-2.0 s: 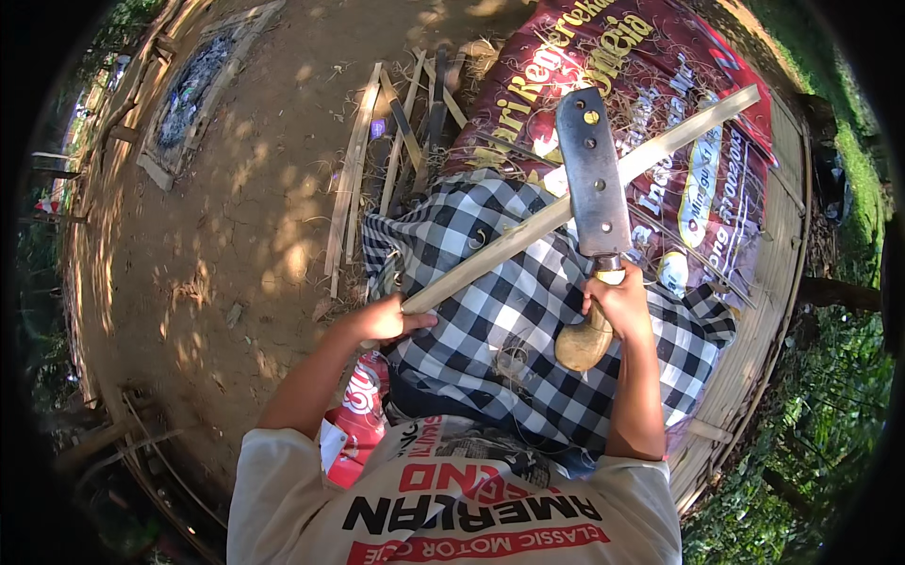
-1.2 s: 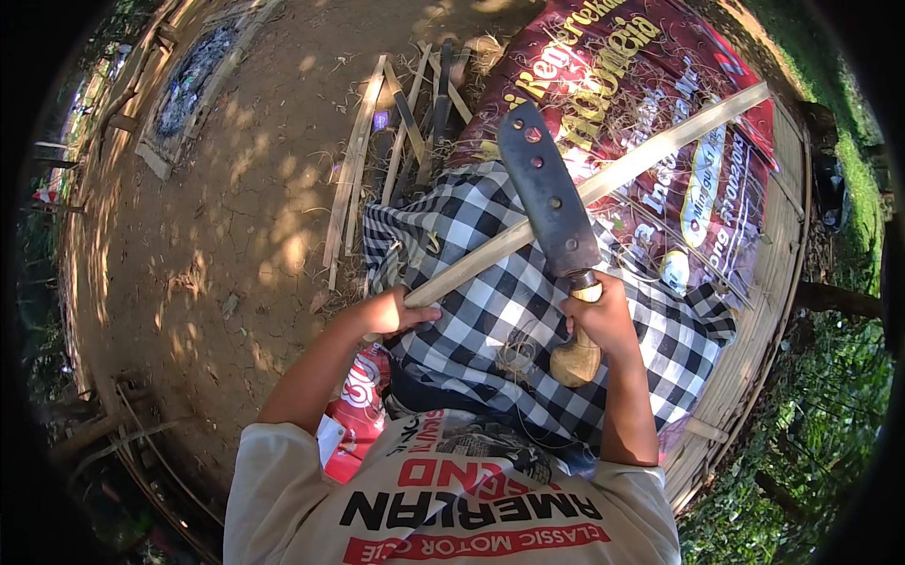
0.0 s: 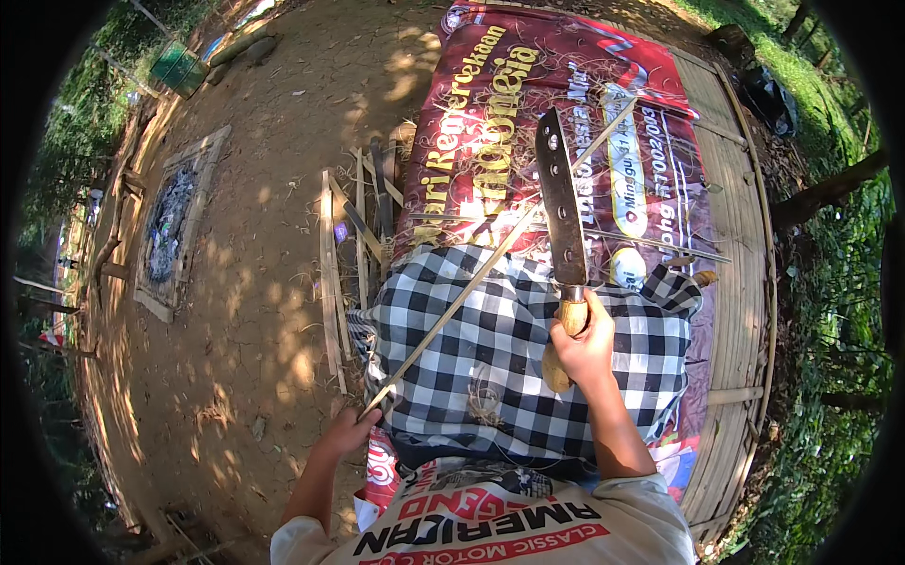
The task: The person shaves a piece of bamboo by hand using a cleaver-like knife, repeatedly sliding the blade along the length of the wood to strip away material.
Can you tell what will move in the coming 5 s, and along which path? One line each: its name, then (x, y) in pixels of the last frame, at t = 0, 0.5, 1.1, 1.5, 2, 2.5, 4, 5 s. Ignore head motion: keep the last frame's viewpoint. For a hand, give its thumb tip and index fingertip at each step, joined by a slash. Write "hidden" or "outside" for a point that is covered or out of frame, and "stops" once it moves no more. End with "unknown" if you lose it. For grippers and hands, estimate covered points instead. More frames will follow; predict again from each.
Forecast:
cleaver with wooden handle: (566, 247) (531, 232) (643, 244) (641, 250) (646, 245) (590, 254) (483, 304) (456, 301)
long flat bamboo strip: (498, 254) (512, 273) (508, 305) (506, 310) (509, 316) (471, 300) (448, 333) (439, 333)
left hand: (374, 414)/(374, 420) (376, 409)/(365, 403) (351, 407)/(335, 393) (351, 407)/(331, 380) (435, 366)/(426, 344) (414, 379)/(409, 391) (415, 381)/(401, 404) (408, 385)/(394, 412)
right hand: (556, 320)/(565, 300) (553, 314)/(564, 285) (587, 267)/(620, 264) (590, 270)/(611, 268) (588, 295)/(616, 277) (567, 327)/(589, 304) (535, 307)/(534, 295) (491, 321)/(509, 303)

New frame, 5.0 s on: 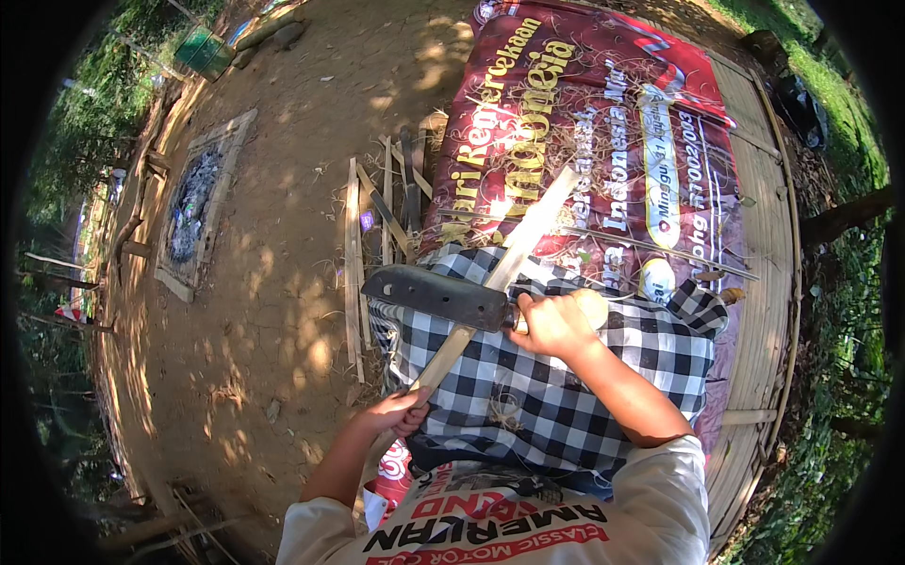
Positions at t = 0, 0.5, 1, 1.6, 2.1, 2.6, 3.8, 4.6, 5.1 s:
cleaver with wooden handle: (481, 307) (508, 305) (529, 309) (512, 312) (508, 311) (492, 308) (534, 284) (521, 278) (528, 285)
long flat bamboo strip: (461, 336) (473, 338) (481, 333) (474, 334) (474, 332) (470, 334) (491, 326) stops
right hand: (515, 329)/(534, 311) (555, 320)/(572, 298) (579, 332)/(592, 310) (567, 343)/(572, 323) (563, 350)/(568, 316) (551, 341)/(554, 322) (597, 330)/(591, 286) (577, 332)/(572, 288) (589, 320)/(585, 298)

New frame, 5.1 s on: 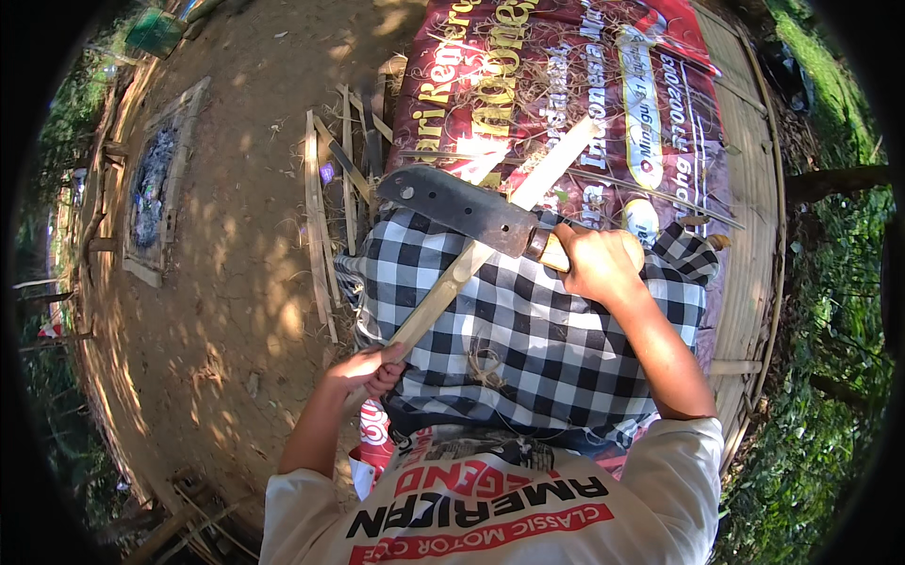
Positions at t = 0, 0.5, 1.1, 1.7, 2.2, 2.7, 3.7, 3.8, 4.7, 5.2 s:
cleaver with wooden handle: (503, 226) (466, 261) (468, 258) (471, 255) (473, 258) (477, 259) (543, 189) (543, 186) (560, 170) (565, 163)
long flat bamboo strip: (458, 274) (445, 290) (444, 288) (445, 286) (444, 288) (441, 289) (459, 272) stops
left hand: (401, 340)/(380, 368) (401, 341)/(379, 368) (401, 340)/(380, 368) (397, 342)/(379, 369) (402, 344)/(379, 367) (403, 353)/(382, 367) (407, 360)/(389, 369) stops
right hand: (572, 264)/(568, 239) (543, 292)/(534, 266) (544, 282)/(545, 265) (550, 274)/(548, 259) (553, 276)/(551, 260) (551, 273)/(549, 256) (598, 238)/(594, 222) (604, 231)/(601, 215) (615, 216)/(618, 200) (616, 215)/(617, 198)

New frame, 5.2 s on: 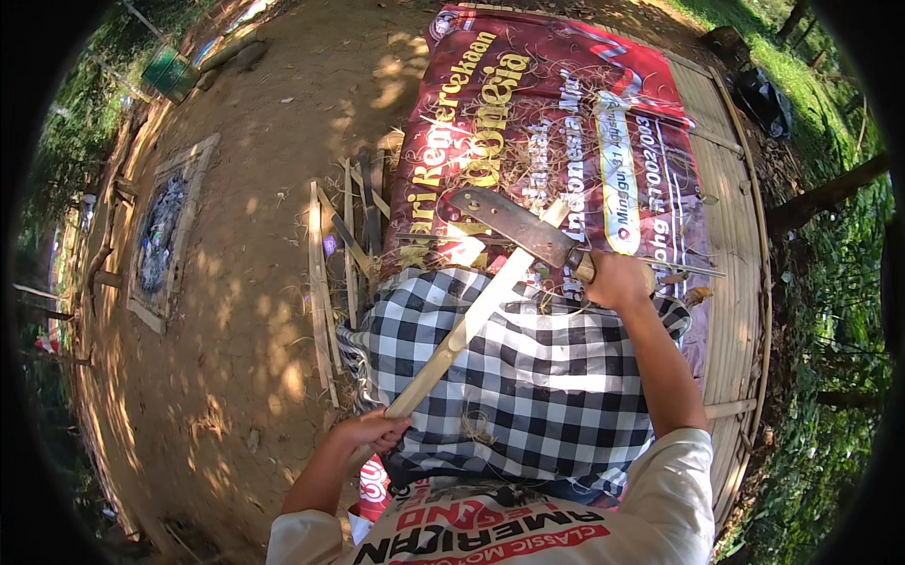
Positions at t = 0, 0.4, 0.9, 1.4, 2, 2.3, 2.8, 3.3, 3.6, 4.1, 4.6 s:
cleaver with wooden handle: (544, 242) (563, 235) (621, 211) (559, 213) (552, 228) (531, 280) (515, 316) (548, 277) (541, 289) (539, 286) (526, 301)
long flat bamboo strip: (454, 343) (447, 348) (429, 338) (432, 342) (448, 348) (462, 340) (465, 339) stops
left hand: (410, 423)/(393, 431) (402, 421)/(385, 430) (399, 413)/(382, 429) (396, 412)/(389, 433) (401, 413)/(388, 429) (401, 411)/(391, 422) (404, 412)/(396, 410) (403, 414)/(396, 417) (402, 416)/(392, 425) stops
right hand: (593, 285)/(594, 269) (602, 273)/(605, 262) (632, 259)/(639, 253) (596, 276)/(598, 257) (571, 301)/(568, 286) (551, 357)/(553, 343) (557, 395)/(551, 375) (570, 363)/(568, 347) (555, 373)/(554, 362) (565, 370)/(559, 355) (552, 385)/(549, 370)

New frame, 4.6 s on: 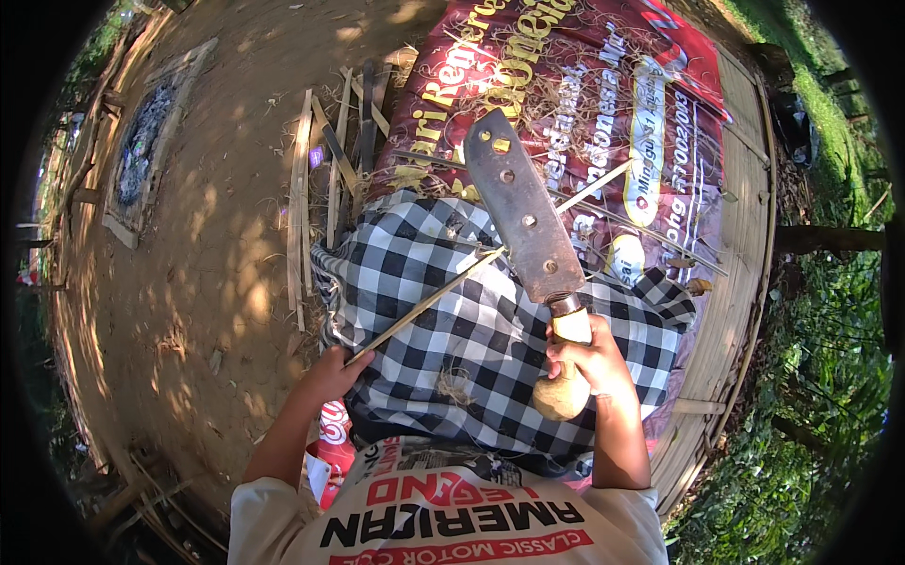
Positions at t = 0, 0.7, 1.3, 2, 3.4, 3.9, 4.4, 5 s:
cleaver with wooden handle: (540, 251) (554, 246) (564, 249) (584, 249) (551, 255) (491, 288) (471, 301) (537, 259)
long flat bamboo strip: (460, 280) (454, 286) (445, 294) (450, 287) (440, 300) (436, 311) (429, 306) (454, 283)
right hand: (551, 353)/(550, 335) (535, 349)/(539, 336) (543, 340)/(553, 331) (566, 348)/(572, 334) (537, 361)/(543, 348) (509, 385)/(515, 374) (499, 395)/(502, 379) (521, 357)/(526, 343)

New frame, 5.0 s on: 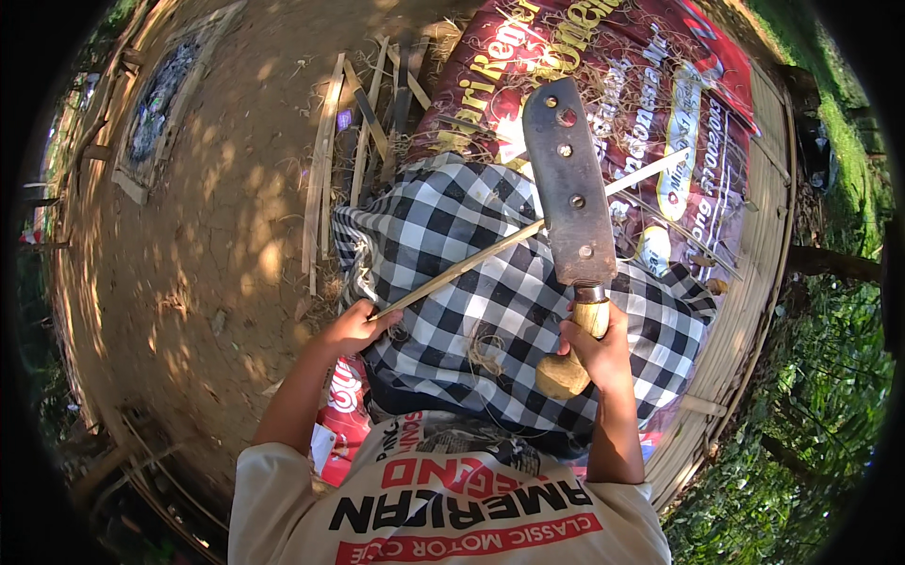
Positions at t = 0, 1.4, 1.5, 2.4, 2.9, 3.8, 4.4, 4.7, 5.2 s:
cleaver with wooden handle: (581, 233) (557, 235) (569, 232) (560, 244) (525, 258) (472, 298) (625, 219) (539, 252) (572, 226)
long flat bamboo strip: (488, 253) (478, 257) (478, 257) (477, 256) (473, 254) (484, 249) (471, 253) (458, 248) (465, 243)
right hand: (557, 330)/(564, 316) (558, 332)/(565, 320) (562, 328)/(570, 317) (539, 340)/(545, 332) (538, 350)/(542, 340) (512, 379)/(513, 365) (603, 298)/(603, 304) (544, 331)/(551, 327) (556, 315)/(561, 311)

